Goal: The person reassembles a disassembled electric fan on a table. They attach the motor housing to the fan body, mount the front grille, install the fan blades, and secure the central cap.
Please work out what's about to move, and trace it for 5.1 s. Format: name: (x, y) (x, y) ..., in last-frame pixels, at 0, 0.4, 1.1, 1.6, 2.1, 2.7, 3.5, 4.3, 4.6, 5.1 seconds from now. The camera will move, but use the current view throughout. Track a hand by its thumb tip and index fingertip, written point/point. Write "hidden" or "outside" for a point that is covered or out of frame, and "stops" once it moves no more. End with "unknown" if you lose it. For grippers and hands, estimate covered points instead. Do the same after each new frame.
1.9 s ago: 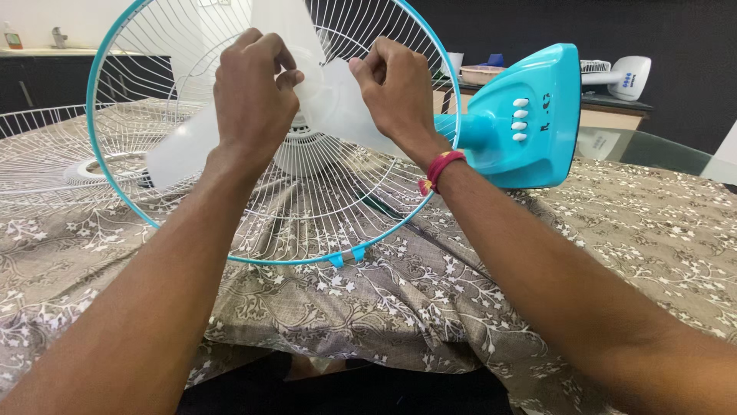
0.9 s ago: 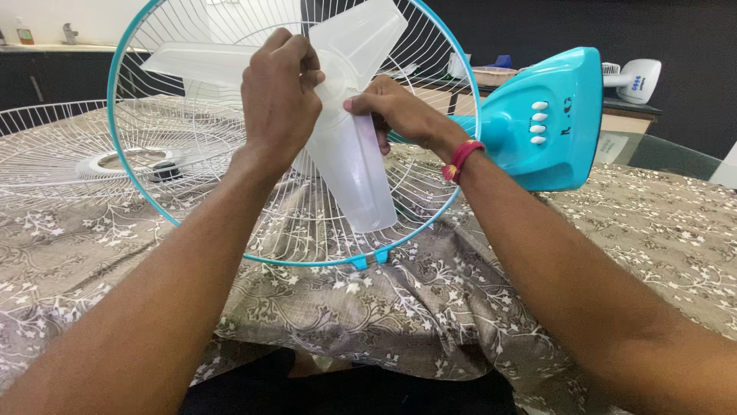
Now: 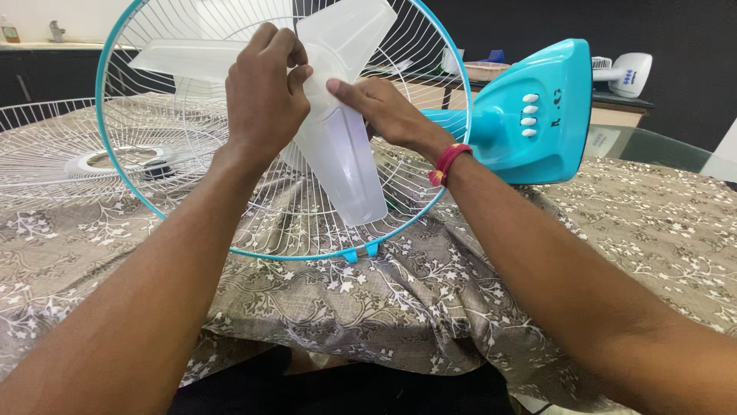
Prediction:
round black blade cap: (157, 168) (157, 168) (157, 168) (157, 168) (157, 168) (157, 168) (157, 168) (74, 69) (34, 19) (303, 65)
left hand: (304, 68)/(297, 65) (296, 67)/(298, 66) (275, 89)/(219, 82) (317, 110)/(267, 116) (319, 114)/(265, 118) (293, 104)/(261, 115) (130, 153)/(131, 137) (86, 117)/(54, 119) (54, 26)/(26, 17) (312, 73)/(304, 49)
right hand: (338, 80)/(352, 124) (375, 47)/(364, 120) (360, 50)/(362, 103) (369, 65)/(371, 56) (376, 79)/(380, 54) (319, 102)/(323, 101) (313, 105)/(322, 103) (315, 104)/(322, 104) (314, 104)/(323, 104) (327, 79)/(323, 103)

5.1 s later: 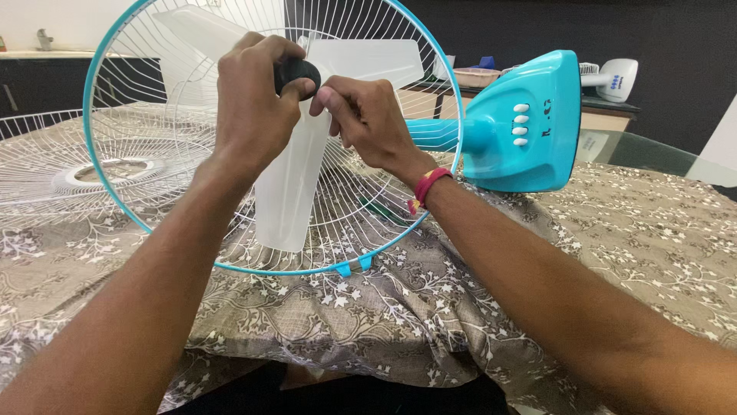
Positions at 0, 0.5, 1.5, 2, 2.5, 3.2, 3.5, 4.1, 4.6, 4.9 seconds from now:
left hand: (307, 84)/(298, 60) (309, 85)/(295, 55) (282, 84)/(291, 56) (303, 80)/(294, 54) (277, 83)/(280, 63) (294, 72)/(283, 67) (290, 75)/(288, 58) (302, 78)/(283, 84) (300, 71)/(292, 53) (300, 71)/(285, 64)
right hand: (322, 90)/(318, 113) (336, 78)/(332, 101) (313, 108)/(322, 77) (311, 109)/(319, 89) (308, 111)/(305, 55) (306, 110)/(316, 60) (305, 111)/(310, 68) (305, 118)/(310, 61) stops

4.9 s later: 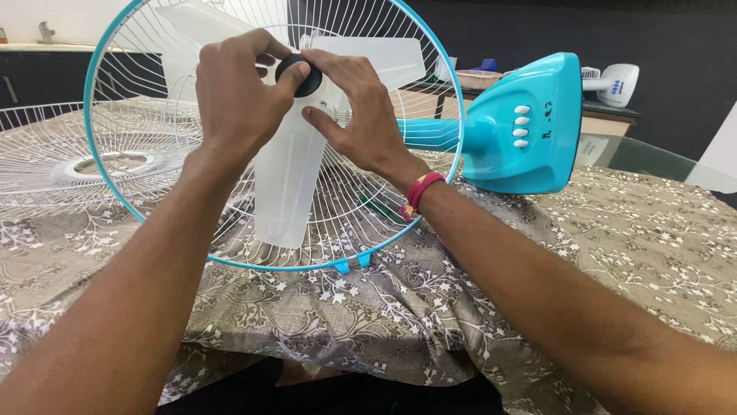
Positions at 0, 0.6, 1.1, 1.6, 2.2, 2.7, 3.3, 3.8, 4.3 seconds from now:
left hand: (302, 66)/(287, 59) (310, 71)/(295, 50) (298, 53)/(275, 69) (302, 60)/(293, 53) (299, 57)/(271, 75) (299, 59)/(294, 48) (307, 59)/(285, 61) (298, 60)/(297, 55) (307, 72)/(283, 46)

